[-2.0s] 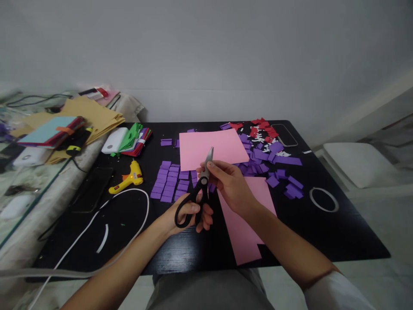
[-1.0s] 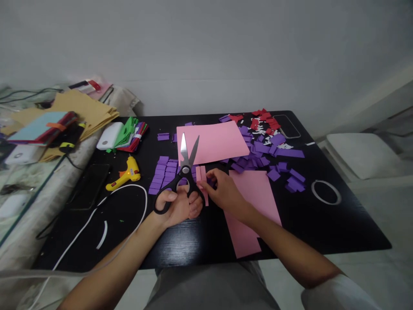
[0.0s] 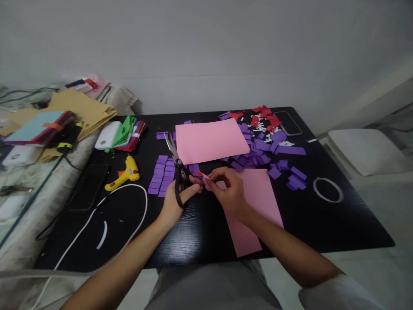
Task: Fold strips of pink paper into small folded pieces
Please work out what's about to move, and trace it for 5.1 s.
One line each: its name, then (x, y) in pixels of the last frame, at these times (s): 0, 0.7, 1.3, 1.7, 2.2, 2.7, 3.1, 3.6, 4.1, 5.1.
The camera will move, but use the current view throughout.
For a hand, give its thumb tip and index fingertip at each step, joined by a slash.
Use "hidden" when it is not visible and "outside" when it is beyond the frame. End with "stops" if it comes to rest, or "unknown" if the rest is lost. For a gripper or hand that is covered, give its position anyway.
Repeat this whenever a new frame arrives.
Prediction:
black-handled scissors: (179, 164) (179, 162) (191, 168) (198, 171) (202, 178) (202, 178) (201, 178) (200, 177) (200, 177) (198, 174)
short pink paper strip: (203, 179) (202, 174) (225, 162) (226, 157) (224, 161) (225, 163) (224, 162) (223, 162) (222, 161) (224, 165)
left hand: (200, 185)/(197, 181) (196, 181)/(196, 177) (197, 183)/(189, 186) (197, 188)/(187, 189) (193, 192)/(190, 191) (193, 191)/(189, 192) (192, 190)/(188, 192) stops
right hand: (208, 179)/(211, 179) (203, 183)/(207, 174) (222, 161)/(221, 163) (227, 159)/(231, 158) (225, 163)/(238, 158) (225, 165)/(238, 159) (227, 164)/(237, 159) (226, 163)/(232, 160) (226, 162)/(231, 161) (224, 163)/(228, 162)

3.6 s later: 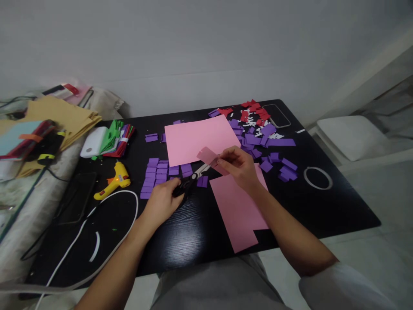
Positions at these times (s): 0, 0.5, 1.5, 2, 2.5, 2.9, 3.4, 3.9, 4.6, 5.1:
black-handled scissors: (193, 177) (193, 177) (191, 174) (184, 170) (182, 170) (192, 176) (195, 177) (194, 176) (179, 168) (193, 176)
short pink paper strip: (212, 160) (212, 160) (213, 163) (209, 172) (208, 159) (213, 153) (207, 159) (207, 158) (212, 164) (208, 173)
left hand: (186, 191)/(180, 195) (183, 190)/(181, 191) (184, 189)/(179, 193) (190, 187)/(177, 193) (188, 185)/(177, 189) (187, 191)/(180, 190) (188, 191)/(183, 190) (187, 191)/(181, 193) (185, 182)/(177, 193) (181, 188)/(181, 185)
right hand: (216, 161)/(222, 158) (216, 160)/(221, 158) (214, 161)/(218, 160) (208, 169)/(209, 158) (214, 161)/(218, 150) (220, 155)/(222, 152) (214, 162)/(218, 156) (214, 162)/(218, 157) (212, 163)/(216, 160) (205, 173)/(207, 166)

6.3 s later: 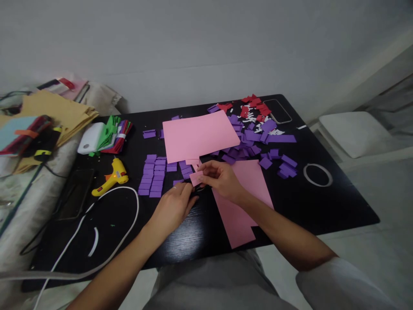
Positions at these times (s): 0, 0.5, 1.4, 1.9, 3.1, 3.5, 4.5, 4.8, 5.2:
black-handled scissors: (197, 188) (192, 197) (206, 190) (211, 191) (223, 178) stops
short pink paper strip: (197, 178) (192, 184) (185, 176) (186, 181) stops
long pink paper strip: (232, 211) (232, 211) (232, 211) (232, 211) (232, 211) (232, 211) (232, 211) (237, 230) (261, 262)
left hand: (195, 197)/(193, 195) (189, 184)/(188, 188) (181, 180)/(184, 180) (179, 186)/(180, 185) (184, 192)/(177, 198) (179, 187)/(176, 191) (200, 196)/(195, 202) stops
right hand: (196, 179)/(197, 171) (192, 184)/(194, 177) (210, 185)/(204, 188) (208, 175)/(203, 172) (189, 190)/(194, 193) (199, 181)/(201, 184) (235, 198)/(227, 178) (236, 194)/(232, 177) (248, 186)/(243, 179)

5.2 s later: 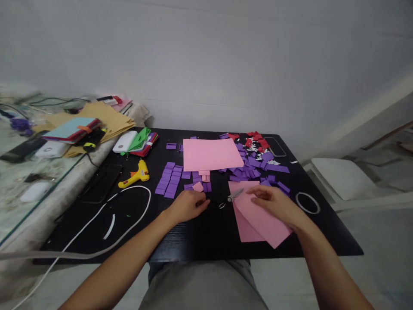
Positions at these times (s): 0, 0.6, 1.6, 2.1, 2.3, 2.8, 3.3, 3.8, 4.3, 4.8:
long pink paper strip: (262, 216) (206, 193) (204, 191) (205, 193) (211, 194) (203, 193) (199, 206) (200, 210) (199, 205) (200, 201)
left hand: (207, 201)/(200, 207) (200, 184)/(200, 190) (202, 181)/(199, 188) (201, 181)/(202, 191) (205, 183)/(207, 190) (209, 189)/(204, 193) (213, 212)/(205, 212) (212, 218)/(207, 216) (210, 208)/(200, 209) (209, 197)/(204, 199)
right hand: (251, 198)/(246, 193) (208, 187)/(212, 174) (214, 182)/(212, 184) (207, 183)/(208, 188) (206, 184)/(207, 189) (207, 184)/(210, 189) (214, 182)/(211, 189) (212, 182)/(209, 192) (215, 178)/(209, 190) (211, 183)/(209, 189)

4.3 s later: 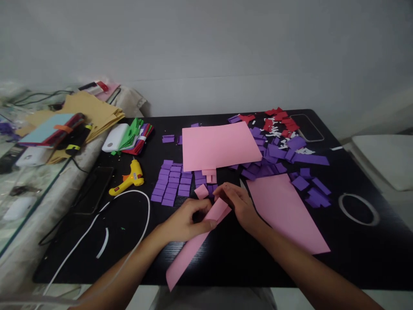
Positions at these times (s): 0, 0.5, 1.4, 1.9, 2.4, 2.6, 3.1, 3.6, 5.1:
long pink paper strip: (196, 241) (199, 232) (191, 238) (190, 239) (191, 240) (189, 236) stops
left hand: (217, 223)/(205, 223) (215, 208)/(210, 208) (211, 201)/(202, 209) (212, 200)/(201, 209) (211, 201)/(205, 208) (207, 197)/(201, 205) (208, 199)/(205, 205) stops
right hand: (223, 184)/(215, 197) (217, 190)/(216, 195) (214, 198)/(216, 204) (213, 198)/(215, 203) (210, 203)/(213, 209) (211, 204)/(210, 196) (209, 204)/(209, 201) stops

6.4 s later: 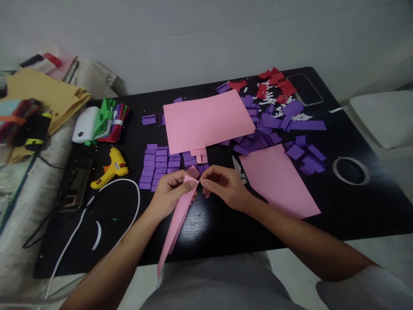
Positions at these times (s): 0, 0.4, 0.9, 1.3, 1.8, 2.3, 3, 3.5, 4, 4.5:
long pink paper strip: (178, 221) (179, 224) (184, 221) (187, 228) (193, 160) (196, 199) (215, 218) (216, 217) (220, 215) (221, 216)
left hand: (196, 181)/(193, 188) (199, 181)/(197, 191) (196, 177)/(194, 187) (199, 181)/(195, 192) (176, 171)/(172, 176) (175, 168)/(170, 174) (203, 186)/(196, 193) (201, 187)/(197, 190) (198, 186)/(200, 181) (197, 187)/(200, 182)
right hand: (199, 183)/(201, 184) (200, 186)/(204, 187) (203, 183)/(207, 185) (201, 184)/(205, 188) (232, 143)/(232, 150) (207, 173)/(204, 176) (199, 183)/(200, 177) (199, 181)/(200, 177) (199, 184)/(200, 177) (198, 184)/(199, 178)

